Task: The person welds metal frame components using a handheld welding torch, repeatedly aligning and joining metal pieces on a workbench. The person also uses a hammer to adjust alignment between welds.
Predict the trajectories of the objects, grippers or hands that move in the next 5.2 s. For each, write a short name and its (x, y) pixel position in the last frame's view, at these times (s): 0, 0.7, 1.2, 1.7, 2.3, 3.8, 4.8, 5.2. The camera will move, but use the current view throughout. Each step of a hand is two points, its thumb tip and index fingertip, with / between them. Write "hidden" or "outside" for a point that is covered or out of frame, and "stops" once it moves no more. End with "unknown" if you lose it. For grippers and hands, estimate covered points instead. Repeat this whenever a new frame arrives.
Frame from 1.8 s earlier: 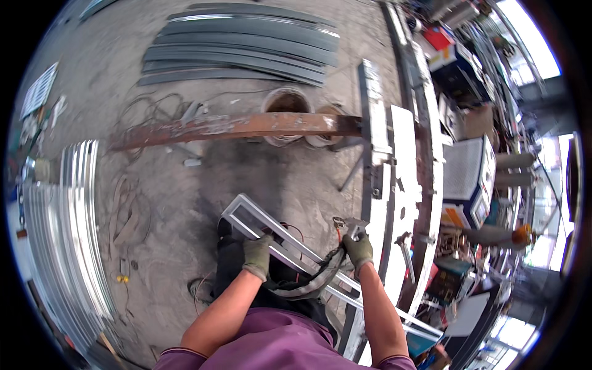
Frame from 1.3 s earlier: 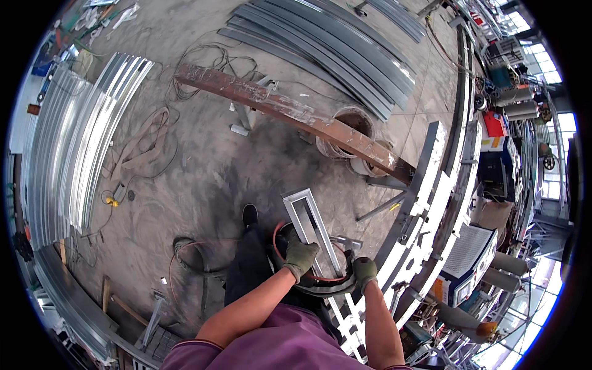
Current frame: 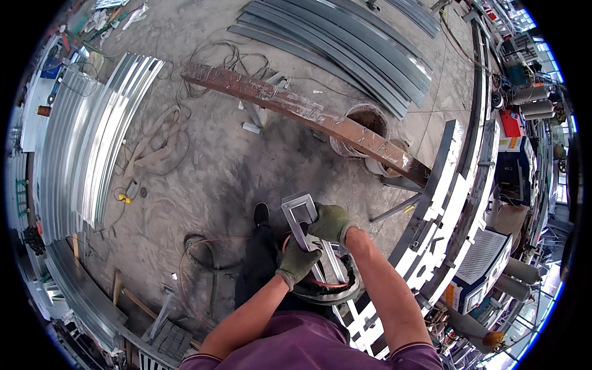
narrow rectangular metal frame: (331, 280) (335, 276) (331, 276) (331, 275) (326, 277) (337, 269) (339, 273) (335, 274)
metal-handled hammer: hidden hidden hidden hidden hidden (397, 190) (341, 163) (368, 215)
left hand: (317, 250)/(308, 233) (340, 244)/(325, 228) (333, 226)/(332, 214) (324, 229)/(326, 216) (324, 236)/(322, 232) (330, 237)/(328, 238) (340, 237)/(335, 232) (343, 221)/(312, 218)
right hand: (310, 227)/(313, 215) (313, 224)/(319, 215) (311, 223)/(318, 216) (309, 223)/(315, 216) (335, 224)/(335, 210) (393, 192)/(394, 191) (332, 162)/(343, 166) (356, 206)/(358, 213)

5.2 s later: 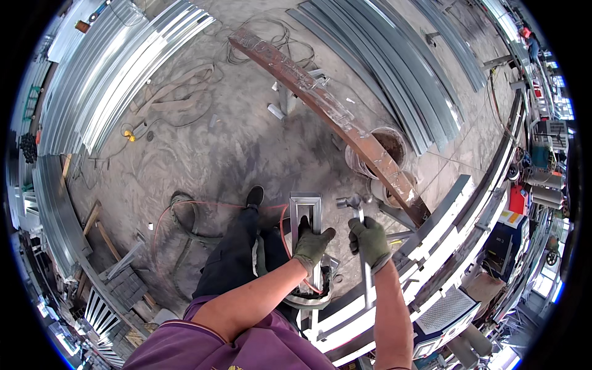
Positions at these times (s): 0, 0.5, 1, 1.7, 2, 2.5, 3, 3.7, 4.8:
narrow rectangular metal frame: (308, 277) (304, 275) (306, 273) (308, 277) (305, 279) (293, 302) (304, 293) stops
handheld welding torch: (330, 263) (330, 263) (330, 263) (330, 263) (330, 263) (330, 263) (330, 263) (330, 259) (362, 295)
metal-handled hammer: (362, 233) (334, 272) (350, 262) (353, 200) (397, 209) (354, 332) (357, 335) (362, 329) (362, 329)
left hand: (334, 230)/(305, 217) (325, 224)/(312, 218) (313, 233)/(312, 232) (320, 238)/(318, 238) (314, 235)/(312, 235) (304, 211)/(301, 213) (301, 262)/(301, 254) (287, 275)/(290, 264) (279, 321)/(284, 309)
right hand: (352, 220)/(351, 227) (326, 255)/(320, 254) (339, 242)/(337, 249) (335, 181)/(345, 176) (370, 199)/(374, 202) (344, 322)/(347, 323) (355, 329)/(355, 327) (324, 279)/(321, 280) (343, 296)/(346, 287)

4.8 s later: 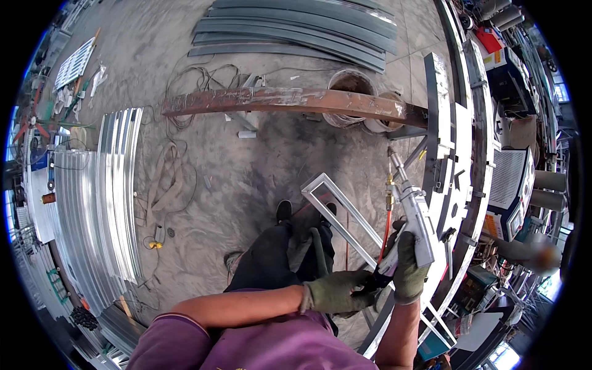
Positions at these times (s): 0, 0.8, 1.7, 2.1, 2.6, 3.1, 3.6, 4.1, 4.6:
handheld welding torch: (416, 222) (358, 239) (358, 236) (357, 236) (356, 237) stops
left hand: (369, 294)/(367, 282) (335, 224)/(328, 227) (335, 224)/(327, 229) (335, 225)/(327, 230) stops
right hand: (401, 235)/(400, 226) (342, 250)/(344, 242) (341, 250)/(342, 247) (340, 252)/(340, 246) (339, 249)/(340, 247) (339, 251)/(342, 241) (337, 250)/(338, 247) (336, 250)/(339, 243) (337, 250)/(338, 249)

